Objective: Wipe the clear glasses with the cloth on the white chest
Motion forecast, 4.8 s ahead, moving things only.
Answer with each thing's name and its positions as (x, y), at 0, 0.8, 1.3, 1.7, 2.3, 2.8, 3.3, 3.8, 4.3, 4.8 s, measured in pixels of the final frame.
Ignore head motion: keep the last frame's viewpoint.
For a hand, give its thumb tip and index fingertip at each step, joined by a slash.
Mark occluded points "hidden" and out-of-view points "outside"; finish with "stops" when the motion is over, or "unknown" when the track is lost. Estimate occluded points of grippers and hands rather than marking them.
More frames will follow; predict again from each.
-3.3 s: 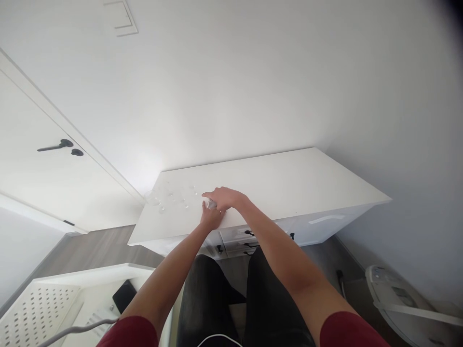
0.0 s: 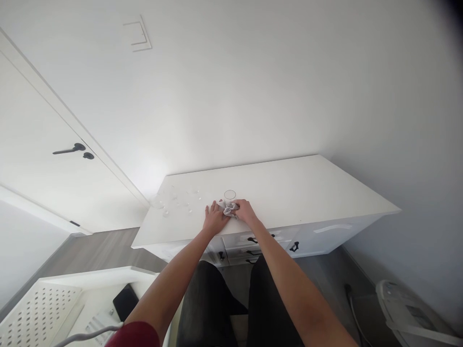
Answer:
white-grey cloth: (229, 208) (228, 208) (228, 208) (230, 209) (222, 197) (229, 216) (240, 207) (237, 205) (238, 205) (247, 207)
clear stemmed glass: (229, 200) (229, 199) (229, 199) (229, 199) (227, 200) (228, 202) (233, 206) (232, 206) (234, 206) (238, 208)
left hand: (230, 215)/(227, 207) (229, 216)/(228, 210) (230, 216)/(228, 209) (230, 215)/(228, 209) (229, 215)/(227, 210) (227, 219)/(229, 209) (232, 215)/(222, 199) (233, 216)/(227, 204) stops
right hand: (229, 212)/(228, 206) (229, 210)/(229, 212) (226, 210)/(231, 213) (229, 209)/(230, 208) (226, 192)/(221, 191) (231, 210)/(227, 202) (246, 204)/(238, 199) (240, 204)/(235, 206) (242, 204)/(234, 204) (255, 197)/(252, 192)

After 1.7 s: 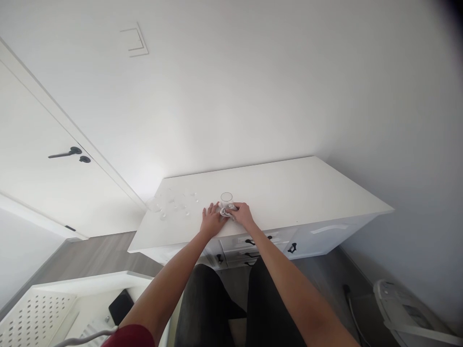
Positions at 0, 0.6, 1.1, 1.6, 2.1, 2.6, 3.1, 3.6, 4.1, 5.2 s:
white-grey cloth: (227, 210) (219, 199) (226, 218) (237, 209) (234, 207) (235, 206) (244, 208) (242, 206) (238, 208) (242, 207)
clear stemmed glass: (226, 200) (224, 202) (225, 203) (230, 207) (229, 208) (231, 208) (235, 209) stops
left hand: (228, 217)/(226, 210) (227, 216)/(225, 212) (224, 220)/(226, 210) (229, 217)/(220, 201) (230, 218)/(224, 206) stops
right hand: (227, 211)/(228, 209) (222, 193)/(218, 193) (228, 211)/(225, 204) (243, 205)/(235, 200) (237, 205)/(232, 207) (240, 206)/(232, 205) (252, 198)/(249, 193) (244, 197)/(241, 196) (241, 193)/(239, 199) (240, 192)/(245, 199)

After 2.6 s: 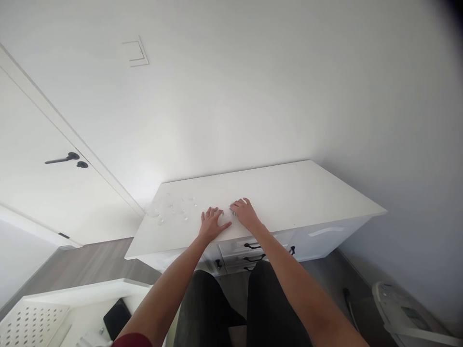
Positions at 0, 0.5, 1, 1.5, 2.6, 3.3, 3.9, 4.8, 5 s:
white-grey cloth: (234, 210) (242, 212) (240, 210) (236, 212) (240, 211) (245, 213) (248, 214) (239, 224) (210, 232)
clear stemmed glass: (229, 212) (233, 213) (231, 212) (230, 213) (233, 214) (237, 209) (243, 191) (248, 188) (248, 188)
right hand: (238, 210)/(230, 209) (250, 202)/(247, 197) (243, 201)/(240, 200) (239, 197)/(238, 203) (238, 196)/(244, 203) (234, 217)/(232, 210) (243, 199)/(244, 200) (233, 204)/(235, 200) (195, 213)/(195, 204)

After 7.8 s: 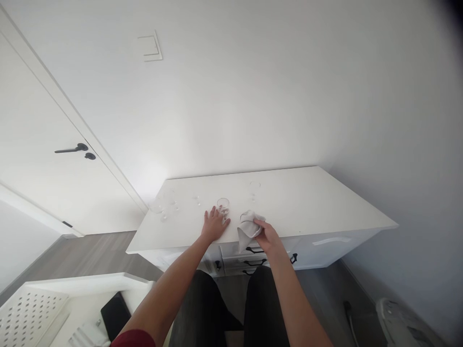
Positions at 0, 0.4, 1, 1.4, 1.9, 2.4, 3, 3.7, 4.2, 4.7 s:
white-grey cloth: (248, 228) (236, 194) (219, 200) (219, 199) (217, 201) (217, 201) (217, 200) (217, 203) (249, 189) (227, 205)
right hand: (256, 216)/(255, 214) (234, 206)/(231, 199) (213, 204)/(213, 203) (217, 208)/(214, 205) (217, 208)/(213, 208) (214, 208)/(212, 208) (220, 214)/(213, 211) (218, 211)/(212, 210) (235, 193)/(230, 193) (236, 201)/(235, 204)

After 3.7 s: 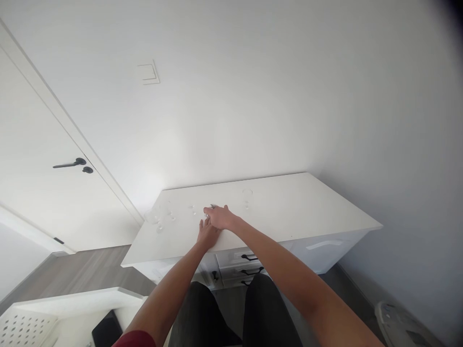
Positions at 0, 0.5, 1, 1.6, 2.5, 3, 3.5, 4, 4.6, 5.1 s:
white-grey cloth: (211, 211) (240, 197) (221, 213) (214, 214) (213, 217) (219, 205) (213, 217) (213, 218) (214, 217) (214, 212)
left hand: (221, 226)/(220, 216) (222, 225)/(222, 220) (222, 226)/(221, 226) (221, 228)/(221, 224) (220, 227)/(219, 215) (220, 227)/(220, 218) (221, 227)/(220, 225) (220, 230)/(219, 216) stops
right hand: (213, 219)/(207, 218) (227, 201)/(223, 201) (229, 209)/(229, 211) (220, 201)/(215, 207) (219, 204)/(211, 207) (213, 221)/(207, 222) (208, 207)/(210, 212) (209, 219)/(214, 211) (209, 219)/(214, 214) (208, 214)/(212, 211)

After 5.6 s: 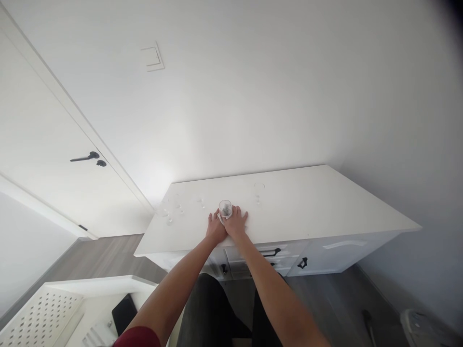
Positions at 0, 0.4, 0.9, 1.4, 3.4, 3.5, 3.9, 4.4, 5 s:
white-grey cloth: (225, 212) (228, 217) (225, 213) (219, 201) hidden hidden (253, 203) (235, 219) (239, 220)
clear stemmed glass: (226, 209) (226, 210) (226, 208) (221, 205) (238, 214) (238, 214) (242, 216) (239, 218) (237, 222)
left hand: (230, 225)/(230, 211) (228, 225)/(229, 215) (229, 226)/(230, 214) (229, 221)/(230, 211) (229, 227)/(226, 213) (229, 227)/(227, 214) (229, 227)/(228, 222) stops
right hand: (222, 213)/(225, 208) (227, 223)/(222, 216) (219, 217)/(223, 210) (218, 204)/(218, 205) unknown

